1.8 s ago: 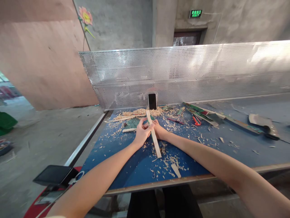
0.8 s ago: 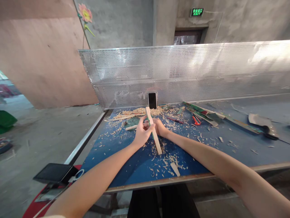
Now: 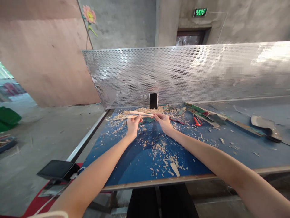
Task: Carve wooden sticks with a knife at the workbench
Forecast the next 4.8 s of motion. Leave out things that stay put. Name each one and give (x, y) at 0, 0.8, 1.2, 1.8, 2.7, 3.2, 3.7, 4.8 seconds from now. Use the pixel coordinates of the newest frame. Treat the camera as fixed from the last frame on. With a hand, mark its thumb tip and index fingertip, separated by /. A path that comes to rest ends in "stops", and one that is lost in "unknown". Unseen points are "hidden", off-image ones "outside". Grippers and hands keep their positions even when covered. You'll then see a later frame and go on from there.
wide bamboo stick with green edge: (137, 116) (140, 116) (144, 119) (148, 121) (148, 122) (147, 121) (147, 121) (145, 123)
narrow pale bamboo stick: (143, 113) (146, 114) (146, 117) (146, 121) (146, 121) (145, 121) (145, 121) (142, 123)
left hand: (141, 114)/(140, 117) (146, 116)/(145, 118) (149, 120)/(149, 118) (151, 123)/(150, 119) (150, 124)/(151, 120) (150, 123)/(151, 119) (150, 123)/(151, 120) (151, 125)/(149, 120)

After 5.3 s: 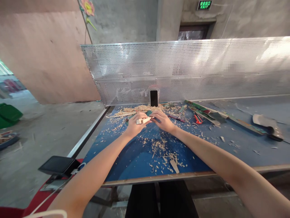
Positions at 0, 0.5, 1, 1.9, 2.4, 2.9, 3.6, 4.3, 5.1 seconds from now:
wide bamboo stick with green edge: (145, 121) (144, 120) (144, 120) (156, 131) (145, 117) (147, 125) (145, 127) (148, 125) (147, 125)
narrow pale bamboo stick: (141, 121) (140, 120) (140, 120) (136, 110) (134, 112) (132, 114) stops
slim dark red carving knife: (178, 119) (178, 119) (178, 119) (178, 119) (176, 118) (175, 116) (175, 109) (170, 113) (163, 121)
left hand: (151, 122)/(148, 119) (151, 122)/(148, 119) (150, 122)/(148, 119) (156, 132)/(161, 127) (142, 112)/(138, 110) (145, 113)/(142, 115) (139, 111)/(139, 115) (149, 105)/(149, 111) unknown
right hand: (152, 120)/(148, 117) (152, 120)/(149, 119) (152, 119)/(149, 118) (138, 111)/(139, 114) (164, 110)/(165, 115) (174, 117)/(174, 118) (173, 110)/(172, 112) (167, 115)/(165, 116) (159, 123)/(155, 122)

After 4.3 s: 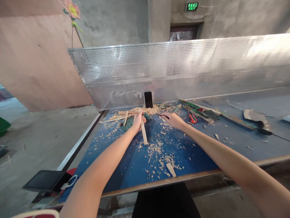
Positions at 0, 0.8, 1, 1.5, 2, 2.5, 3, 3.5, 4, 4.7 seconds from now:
slim dark red carving knife: (164, 116) (156, 125) (151, 130) (151, 131) (153, 131) (152, 138) (154, 128) (154, 129) (152, 133) (154, 130)
right hand: (162, 116)/(160, 118) (154, 126)/(150, 125) (149, 131)/(150, 133) (149, 132)/(151, 134) (151, 133)/(152, 135) (151, 137)/(153, 140) (152, 128)/(154, 130) (153, 129)/(153, 131) (150, 133)/(152, 136) (153, 131)/(152, 133)

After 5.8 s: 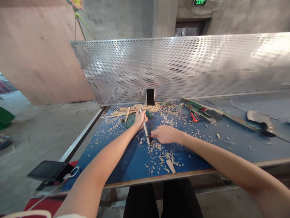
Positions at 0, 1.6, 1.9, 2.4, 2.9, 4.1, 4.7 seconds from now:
wide bamboo stick with green edge: (145, 127) hidden (151, 131) (148, 128) stops
slim dark red carving knife: (152, 136) (157, 131) (158, 131) (156, 129) (156, 128) (156, 128) (156, 135)
right hand: (153, 134)/(155, 136) (159, 131)/(161, 132) (158, 131)/(160, 132) (157, 129)/(156, 132) (155, 129)/(155, 132) (154, 129)/(155, 131) (156, 135)/(157, 138)

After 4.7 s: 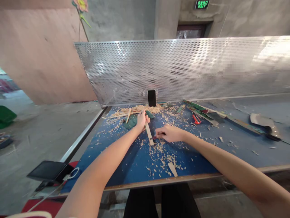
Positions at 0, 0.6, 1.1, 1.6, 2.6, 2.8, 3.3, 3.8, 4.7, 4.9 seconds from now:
slim dark red carving knife: (158, 136) (157, 130) (156, 136) (157, 129) (157, 130) (158, 130) (158, 131) (159, 126) stops
left hand: (145, 107)/(146, 113) (148, 108)/(145, 113) (148, 108)/(144, 114) (149, 108)/(145, 114) (146, 107)/(145, 113) (147, 108)/(145, 113) (143, 107)/(149, 112) (151, 109)/(155, 114) (153, 110)/(154, 115) (150, 108)/(153, 114)
right hand: (158, 136)/(159, 139) (157, 132)/(153, 133) (157, 138)/(155, 140) (155, 130)/(151, 131) (155, 132)/(153, 133) (155, 132)/(153, 133) (155, 132)/(153, 134) (155, 126)/(154, 128) (157, 123)/(158, 129) (157, 125)/(154, 126)

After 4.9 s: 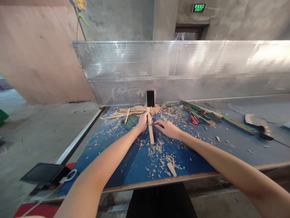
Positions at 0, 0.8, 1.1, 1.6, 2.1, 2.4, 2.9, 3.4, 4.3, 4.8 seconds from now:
wide bamboo stick with green edge: (150, 126) (146, 127) (146, 127) (146, 126) (145, 126) (145, 126) (146, 126) (146, 127) (142, 124) (142, 125)
slim dark red carving knife: (157, 125) (156, 129) (156, 131) (155, 131) (155, 130) (153, 135) (155, 132) (161, 124) stops
orange-red utility knife: (194, 119) (194, 119) (194, 119) (194, 119) (194, 119) (194, 119) (194, 119) (194, 119) (174, 113) (166, 110)
left hand: (149, 109)/(152, 114) (151, 114)/(148, 113) (151, 114)/(148, 113) (150, 113)/(148, 113) (148, 112)/(149, 113) (148, 113)/(147, 114) (149, 113)/(148, 114) (150, 112)/(148, 114) (144, 110)/(143, 113) (144, 110)/(143, 113)
right hand: (155, 126)/(153, 126) (155, 131)/(154, 133) (154, 134)/(155, 136) (154, 132)/(153, 134) (153, 132)/(152, 133) (153, 135)/(153, 139) (155, 134)/(153, 137) (163, 121)/(161, 122) unknown

